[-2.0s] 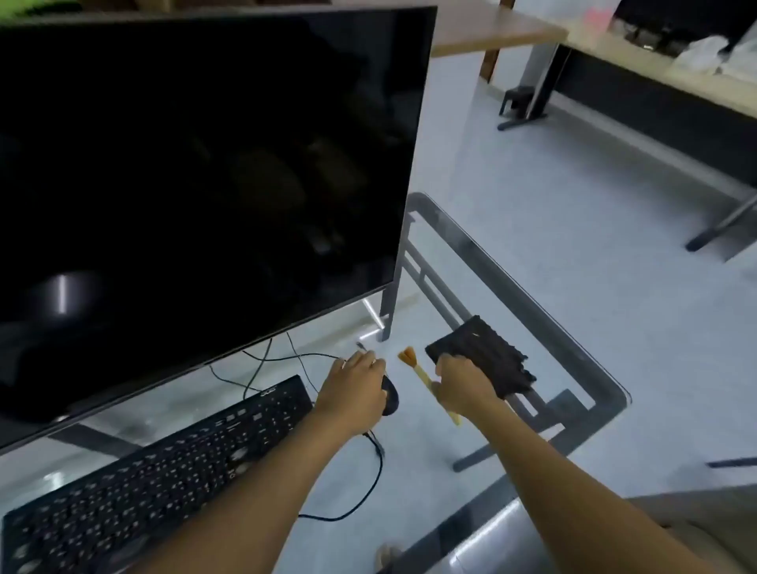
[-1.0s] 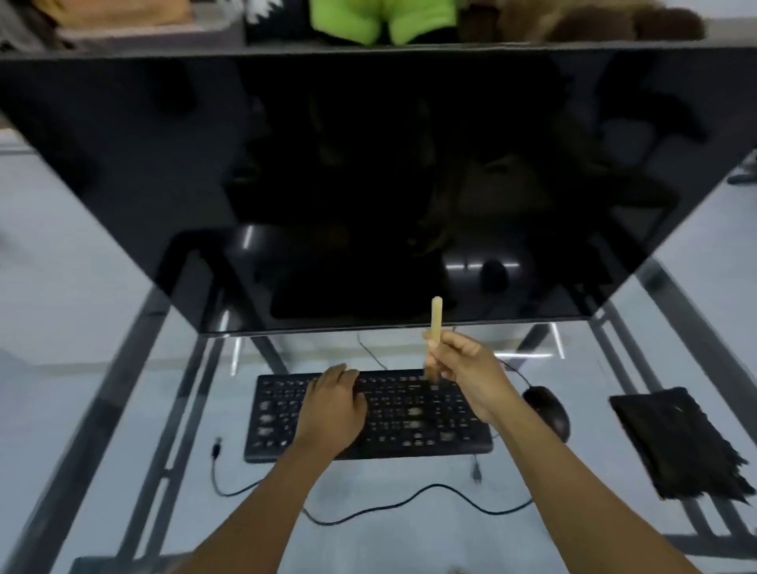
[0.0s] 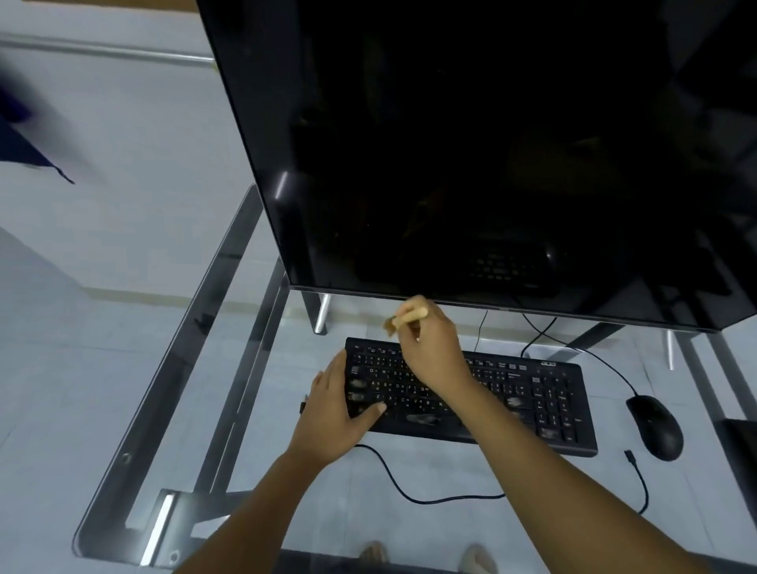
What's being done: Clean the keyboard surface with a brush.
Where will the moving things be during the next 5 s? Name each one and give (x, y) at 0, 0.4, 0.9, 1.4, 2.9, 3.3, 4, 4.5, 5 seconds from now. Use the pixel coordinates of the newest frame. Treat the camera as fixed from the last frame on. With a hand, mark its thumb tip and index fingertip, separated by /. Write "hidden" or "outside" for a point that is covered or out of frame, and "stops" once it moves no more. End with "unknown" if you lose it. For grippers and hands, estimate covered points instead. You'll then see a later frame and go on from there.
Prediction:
small yellow-handled brush: (405, 318) (394, 350) (416, 366) (371, 401) (491, 357) (494, 373) (529, 369) (522, 367) (519, 368)
left hand: (384, 399)/(362, 351) (345, 370)/(335, 349) (340, 371)/(333, 357) (340, 377)/(333, 361) (414, 399)/(415, 366) (419, 396)/(419, 367) (450, 403)/(447, 376) stops
right hand: (402, 320)/(398, 325) (402, 345)/(399, 347) (416, 360)/(410, 363) (371, 392)/(371, 399) (490, 354)/(485, 358) (496, 365)/(490, 370) (529, 360)/(524, 366) (530, 361)/(523, 364) (525, 357)/(520, 363)

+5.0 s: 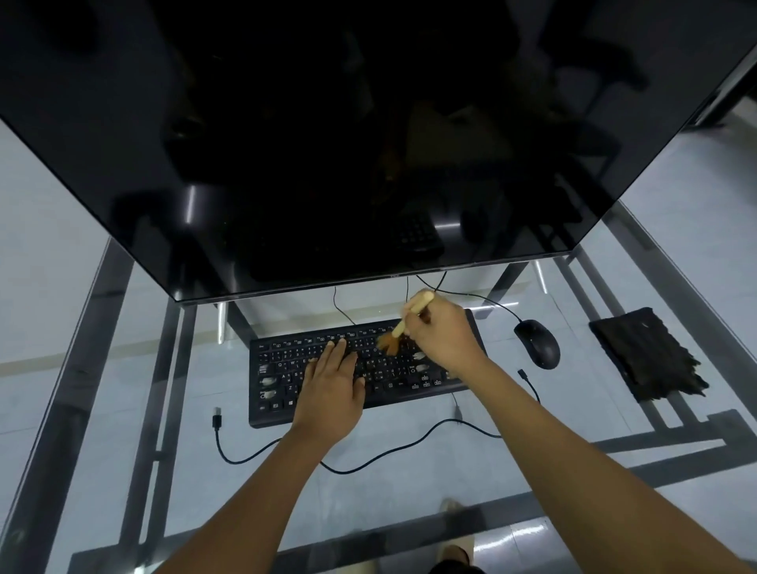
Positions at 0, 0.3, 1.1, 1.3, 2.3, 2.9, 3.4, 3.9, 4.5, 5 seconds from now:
small yellow-handled brush: (405, 323) (407, 322) (461, 301) (468, 312) (498, 327) (487, 314) (436, 312) (394, 317) (314, 346) (284, 327)
left hand: (359, 373)/(353, 346) (362, 372)/(355, 345) (390, 361)/(383, 335) (391, 363)/(383, 337) (390, 350)/(377, 326) (386, 355)/(376, 332) (354, 362)/(341, 340) (264, 378)/(253, 364) (246, 387)/(243, 372) (239, 386)/(234, 372)
right hand: (408, 312)/(405, 319) (414, 308)/(412, 313) (462, 295)/(459, 301) (468, 300)/(471, 307) (499, 313)/(500, 319) (496, 301)/(495, 305) (444, 301)/(440, 304) (397, 309)/(394, 311) (316, 329)/(315, 331) (287, 320)/(281, 323)

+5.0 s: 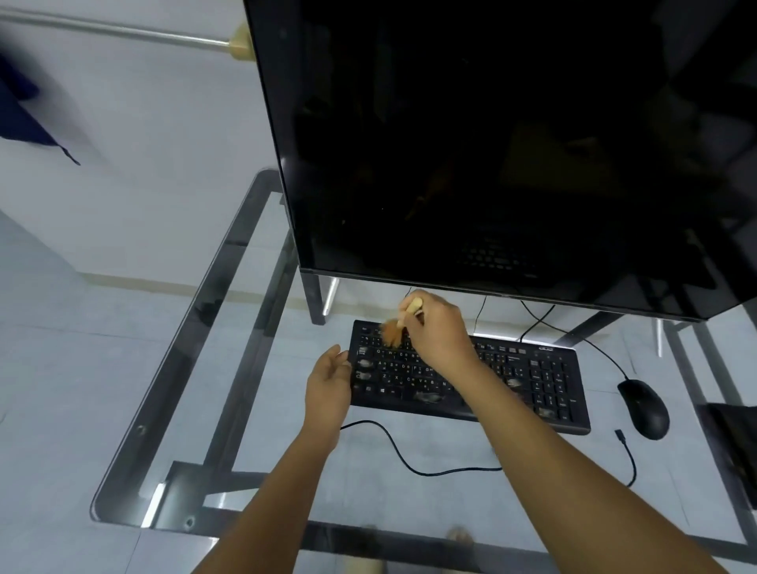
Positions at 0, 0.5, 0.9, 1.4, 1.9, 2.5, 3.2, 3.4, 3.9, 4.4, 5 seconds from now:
small yellow-handled brush: (403, 318) (412, 311) (413, 364) (408, 367) (455, 339) (478, 361) (501, 377) (482, 357) (457, 335) (513, 368) (545, 343)
left hand: (345, 361)/(339, 346) (343, 363)/(337, 346) (342, 362)/(337, 347) (343, 364)/(337, 348) (353, 371)/(350, 352) (353, 376)/(346, 355) (374, 362)/(367, 333) (409, 375)/(408, 343) (423, 393)/(424, 365) (447, 379)/(444, 354) (472, 384)/(468, 357)
right hand: (407, 313)/(402, 315) (413, 310)/(406, 311) (412, 347)/(411, 353) (410, 352)/(409, 356) (456, 336)/(452, 338) (490, 352)/(484, 353) (507, 360)/(503, 363) (495, 345)/(493, 346) (469, 327)/(465, 328) (520, 355)/(515, 357) (556, 337)/(553, 337)

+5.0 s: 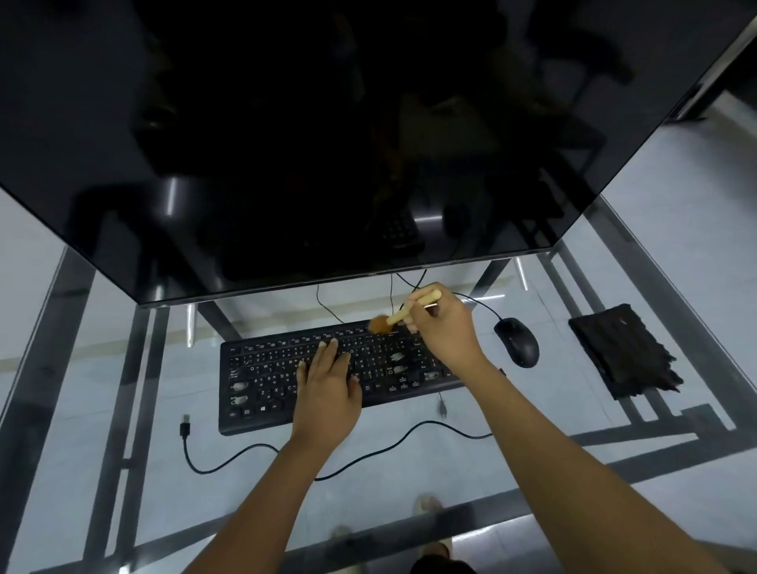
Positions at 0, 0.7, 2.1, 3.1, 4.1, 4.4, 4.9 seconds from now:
small yellow-handled brush: (403, 312) (434, 317) (474, 314) (378, 314) (355, 338) (330, 337) (288, 328)
left hand: (351, 373)/(345, 346) (375, 363)/(370, 340) (369, 367)/(363, 343) (318, 388)/(314, 364) (237, 408)/(224, 379) (230, 403)/(223, 374) (228, 403)/(227, 377)
right hand: (411, 305)/(409, 305) (443, 304)/(442, 305) (478, 299)/(478, 307) (379, 310)/(374, 314) (358, 333)/(350, 335) (339, 323)/(335, 326) (293, 316)/(290, 318)

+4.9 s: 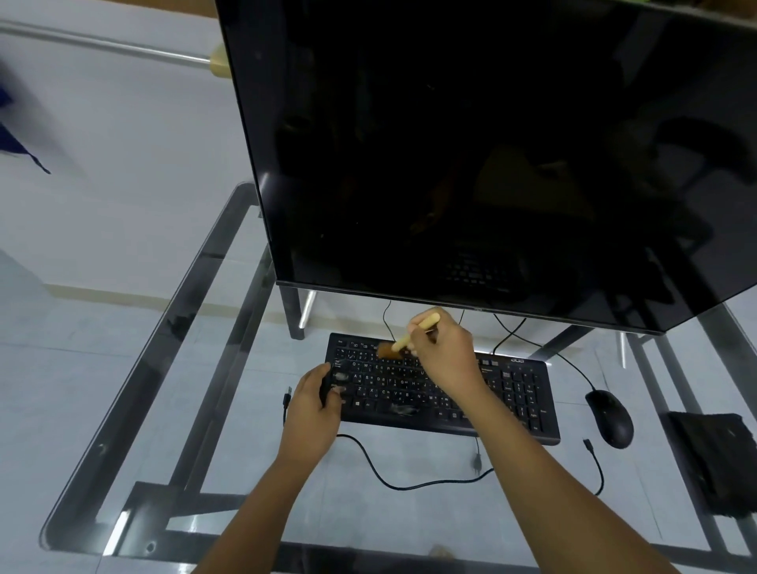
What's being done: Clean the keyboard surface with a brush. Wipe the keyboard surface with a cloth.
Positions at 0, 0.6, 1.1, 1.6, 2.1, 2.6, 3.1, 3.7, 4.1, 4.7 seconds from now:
small yellow-handled brush: (408, 337) (377, 323) (411, 349) (357, 392) (436, 357) (466, 385) (473, 361) (502, 381) (649, 403) (664, 444)
left hand: (332, 388)/(335, 365) (333, 383)/(338, 361) (324, 364)/(325, 361) (324, 363)/(336, 382) (338, 365)/(337, 360) (383, 377)/(374, 358) (402, 382)/(395, 356) (451, 381)/(446, 357) (569, 385)/(558, 361) (682, 410)/(670, 383)
right hand: (415, 328)/(413, 329) (379, 317)/(376, 317) (414, 338)/(412, 343) (356, 380)/(358, 382) (447, 346)/(445, 348) (468, 361)/(471, 367) (483, 345)/(480, 349) (516, 388)/(516, 390) (665, 416)/(662, 417) (678, 444)/(680, 438)

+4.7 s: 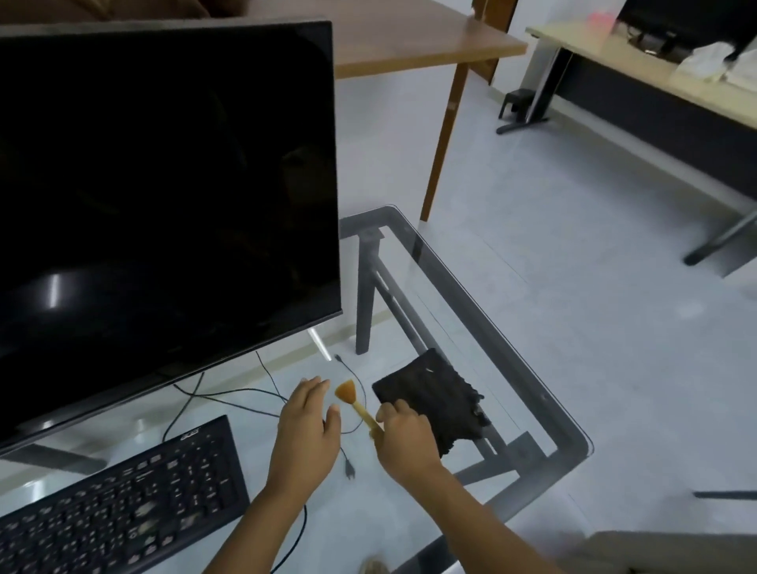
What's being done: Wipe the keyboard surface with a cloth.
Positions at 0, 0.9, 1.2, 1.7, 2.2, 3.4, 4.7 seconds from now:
black cloth: (433, 399) (427, 382) (331, 396) (32, 566) outside outside outside
left hand: (336, 404)/(328, 376) (412, 384)/(402, 380) (298, 387)/(296, 382) outside outside outside outside
right hand: (373, 422)/(379, 410) (441, 365)/(447, 367) (338, 366)/(330, 339) outside/(19, 528) outside outside outside

